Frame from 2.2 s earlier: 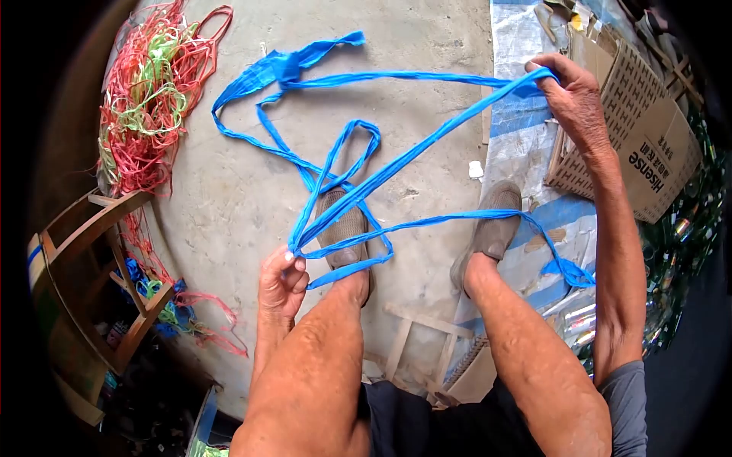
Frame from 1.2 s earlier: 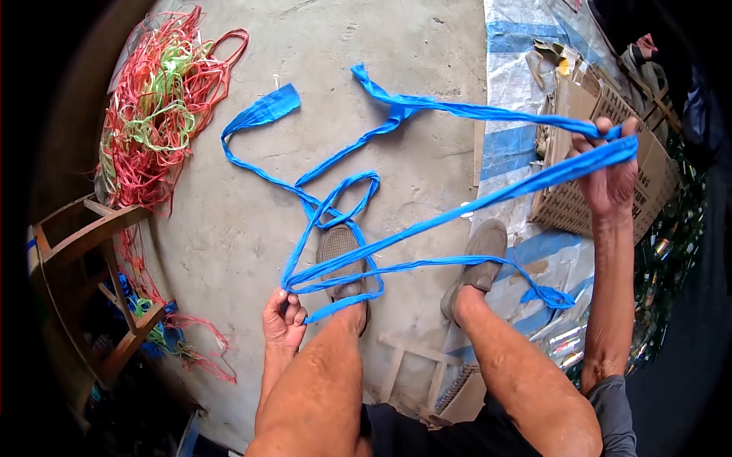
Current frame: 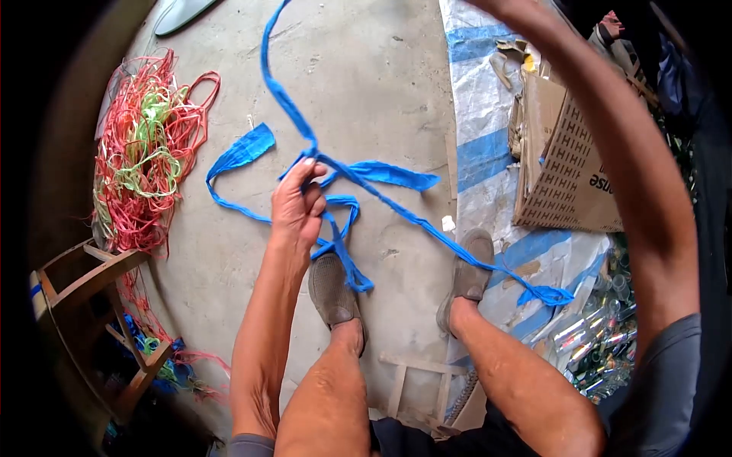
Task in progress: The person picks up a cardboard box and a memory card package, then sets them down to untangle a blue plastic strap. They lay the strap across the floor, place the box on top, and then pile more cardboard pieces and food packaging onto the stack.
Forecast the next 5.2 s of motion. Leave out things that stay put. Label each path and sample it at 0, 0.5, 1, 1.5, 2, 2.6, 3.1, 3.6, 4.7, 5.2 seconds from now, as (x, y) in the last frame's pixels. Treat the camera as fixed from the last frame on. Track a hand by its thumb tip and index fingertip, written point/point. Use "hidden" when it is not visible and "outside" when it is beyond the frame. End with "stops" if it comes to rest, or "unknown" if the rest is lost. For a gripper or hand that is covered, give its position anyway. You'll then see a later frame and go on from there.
blue plastic strap: (318, 157) (352, 155) (347, 158) (350, 173) (359, 161) (352, 172) (350, 182) (363, 172) (366, 174) (359, 173)
left hand: (308, 161)/(311, 163) (346, 161)/(346, 162) (341, 165)/(348, 165) (355, 183)/(362, 178) (291, 313)/(296, 318) (243, 367)/(244, 367) (245, 424)/(244, 422) (270, 387)/(267, 383) (184, 261)/(188, 265) (66, 225)/(65, 223)
right hand: outside (371, 152)/(367, 152) (359, 148)/(349, 153) (348, 158)/(353, 165) (362, 144)/(370, 154) (366, 140)/(370, 147) (369, 140)/(373, 147) (366, 151)/(380, 161) (368, 160)/(387, 167) (355, 171)/(369, 179)

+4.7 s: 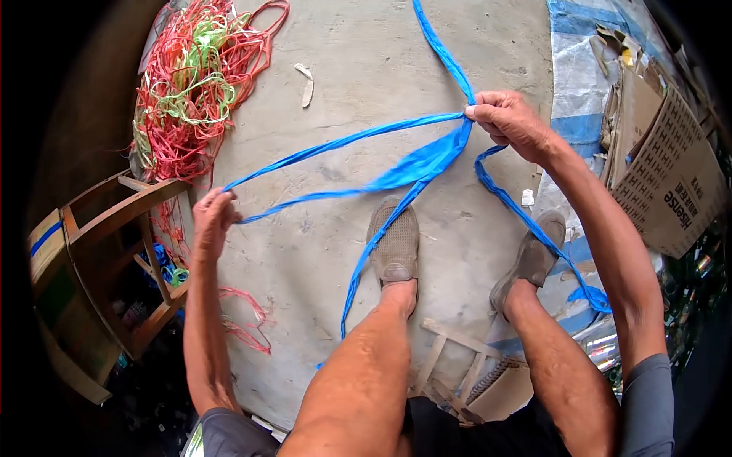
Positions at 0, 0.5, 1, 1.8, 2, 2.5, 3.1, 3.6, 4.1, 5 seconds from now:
blue plastic strap: (463, 123) (450, 122) (439, 122) (420, 121) (417, 120) (415, 118) (422, 117) (432, 122) (426, 122) (424, 126)
left hand: (228, 193)/(232, 197) (95, 157)/(94, 155) (405, 117)/(403, 92) (417, 118)/(415, 124) (414, 115)/(413, 122) (411, 114)/(409, 118) (419, 118)/(416, 107) (381, 251)/(371, 238) (330, 237)/(331, 239) (286, 156)/(286, 169)
right hand: (469, 108)/(489, 121) (450, 117)/(465, 130) (438, 115)/(450, 128) (457, 138)/(457, 144) (485, 168)/(488, 174) (580, 253)/(578, 248) (582, 219)/(586, 211) (548, 217)/(549, 206) (538, 191)/(543, 181) (536, 189)/(542, 178)

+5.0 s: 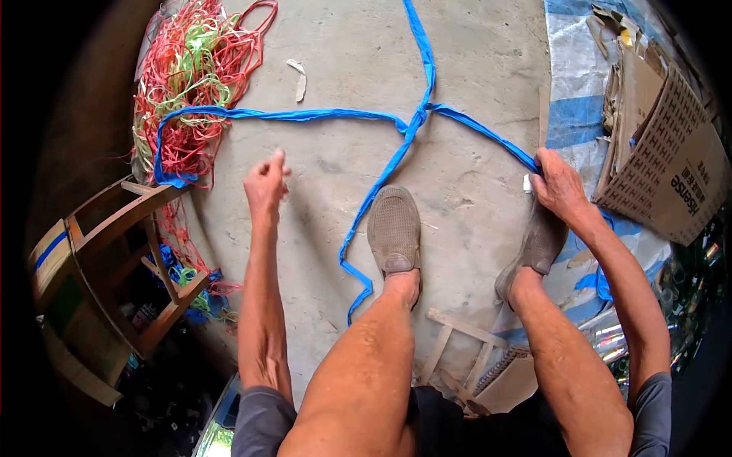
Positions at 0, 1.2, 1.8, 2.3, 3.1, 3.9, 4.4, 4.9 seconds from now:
flattened Hisense cardboard box: (666, 160) (666, 160) (666, 160) (666, 160) (680, 170) (691, 170) (689, 166) (716, 241)
left hand: (281, 151)/(283, 165) (245, 90)/(247, 95) (240, 102)/(241, 103) (343, 127)/(332, 127) (370, 166)/(359, 159) (378, 167)/(362, 160) (375, 165)/(361, 159) (419, 194)/(419, 175)
right hand: (537, 174)/(543, 162) (536, 175)/(541, 162) (539, 175)/(544, 163) (542, 175)/(546, 165) (648, 205)/(631, 208) (681, 220)/(667, 197) (691, 226)/(684, 209) (694, 314)/(693, 287)

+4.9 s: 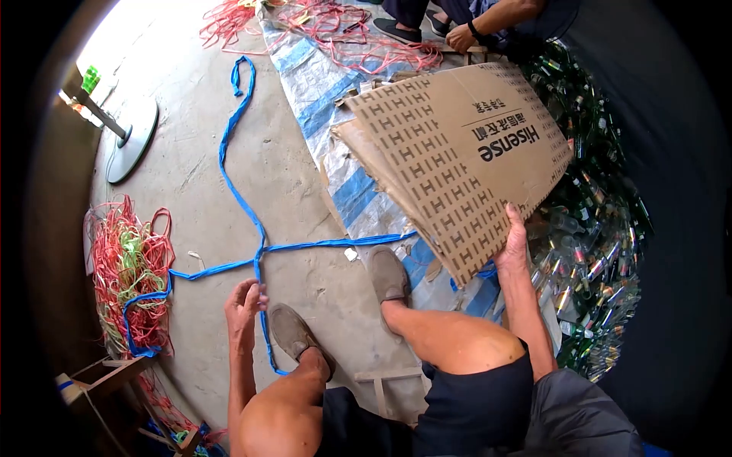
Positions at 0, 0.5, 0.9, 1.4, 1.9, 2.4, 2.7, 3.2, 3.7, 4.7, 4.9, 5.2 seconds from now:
flattened Hisense cardboard box: (463, 154) (407, 178) (384, 165) (329, 131) (307, 176) (307, 194) (288, 228) (286, 215) (272, 220) (231, 238) (228, 238) (217, 254)
left hand: (254, 285)/(258, 280) (307, 229)/(313, 223) (258, 246)/(250, 224) (123, 266)/(140, 242) (90, 345)/(92, 299) (94, 337)/(95, 296) (83, 277)/(94, 260) (193, 309)/(192, 302) (258, 266)/(246, 260) (162, 276)/(165, 275) (154, 262)/(159, 274) (151, 274)/(155, 293)
right hand: (509, 204)/(494, 194) (441, 248)/(434, 239) (438, 265)/(427, 230) (546, 174)/(511, 157) (544, 197)/(510, 177) (524, 198)/(488, 185) (473, 221)/(448, 216) (412, 237)/(398, 233) (383, 275)/(366, 270) (299, 235)/(301, 229) (285, 245)/(290, 237) (279, 300)/(284, 286)

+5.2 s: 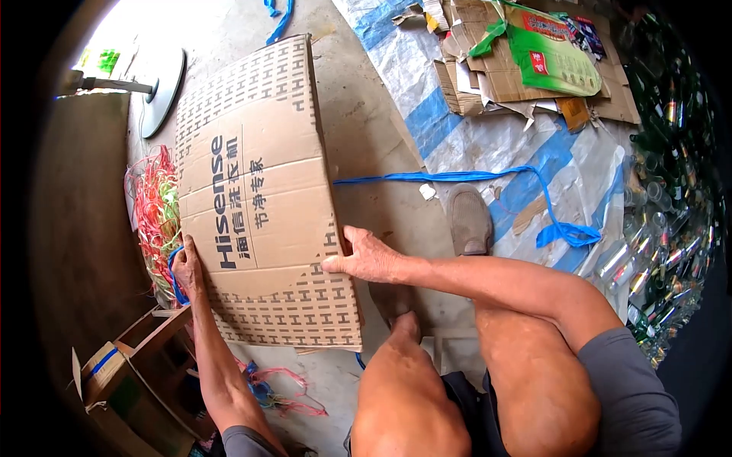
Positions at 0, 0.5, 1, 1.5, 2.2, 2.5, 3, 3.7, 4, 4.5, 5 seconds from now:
flattened Hisense cardboard box: (261, 200) (282, 215) (288, 194) (289, 188) stops
stack of cardboard pieces: (520, 66) (520, 66) (520, 66) (528, 63) (519, 88) (513, 101) (511, 114) (493, 111) stops
memory card package: (590, 38) (590, 38) (590, 38) (590, 38) (590, 38) (590, 38) (590, 38) (629, 150) (627, 148) (621, 148) (616, 142)
left hand: (187, 236)/(195, 253) (220, 249)/(225, 259) (314, 235)/(287, 222) (315, 235)/(290, 220) stops
right hand: (326, 267)/(335, 243) (346, 272)/(356, 259) (385, 211)/(387, 211) (513, 96)/(512, 108) (510, 125)/(504, 137) (503, 144)/(498, 159) (485, 165)/(477, 175) (634, 174)/(641, 169) (632, 163)/(638, 160) (635, 160)/(639, 161) (625, 157)/(637, 143)

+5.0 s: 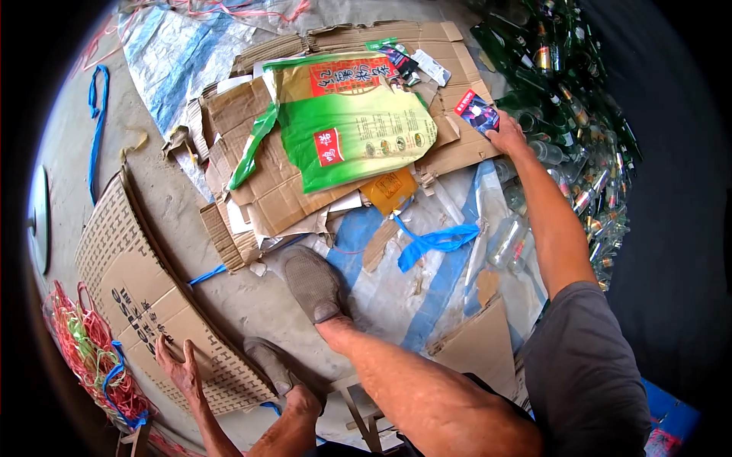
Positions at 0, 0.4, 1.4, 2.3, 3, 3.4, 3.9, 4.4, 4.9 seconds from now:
flattened Hisense cardboard box: (151, 300) (151, 300) (151, 300) (144, 310) (146, 311) (143, 322) (146, 333) (142, 362) (142, 364)
memory card package: (478, 114) (471, 117) (350, 125) (353, 143) (331, 184) (313, 215) (309, 230) (154, 340) (114, 369)
green food packaging bag: (349, 119) (349, 119) (349, 119) (345, 135) (347, 170) (345, 201) (311, 230) (178, 316) (158, 337)
left hand: (184, 344)/(162, 336) (184, 344)/(161, 335) (184, 344)/(159, 338) (205, 353)/(171, 331) (195, 371)/(159, 346) (183, 390)/(147, 365) (174, 409)/(135, 386) (164, 423)/(127, 403) (164, 420)/(130, 401)
right hand: (488, 132)/(501, 111) (482, 140)/(486, 136) (395, 100)/(397, 100) (344, 122)/(327, 65) (341, 138)/(344, 115) (340, 154)/(345, 147) (289, 153)/(283, 143) (167, 282)/(171, 277) (161, 350)/(168, 345)

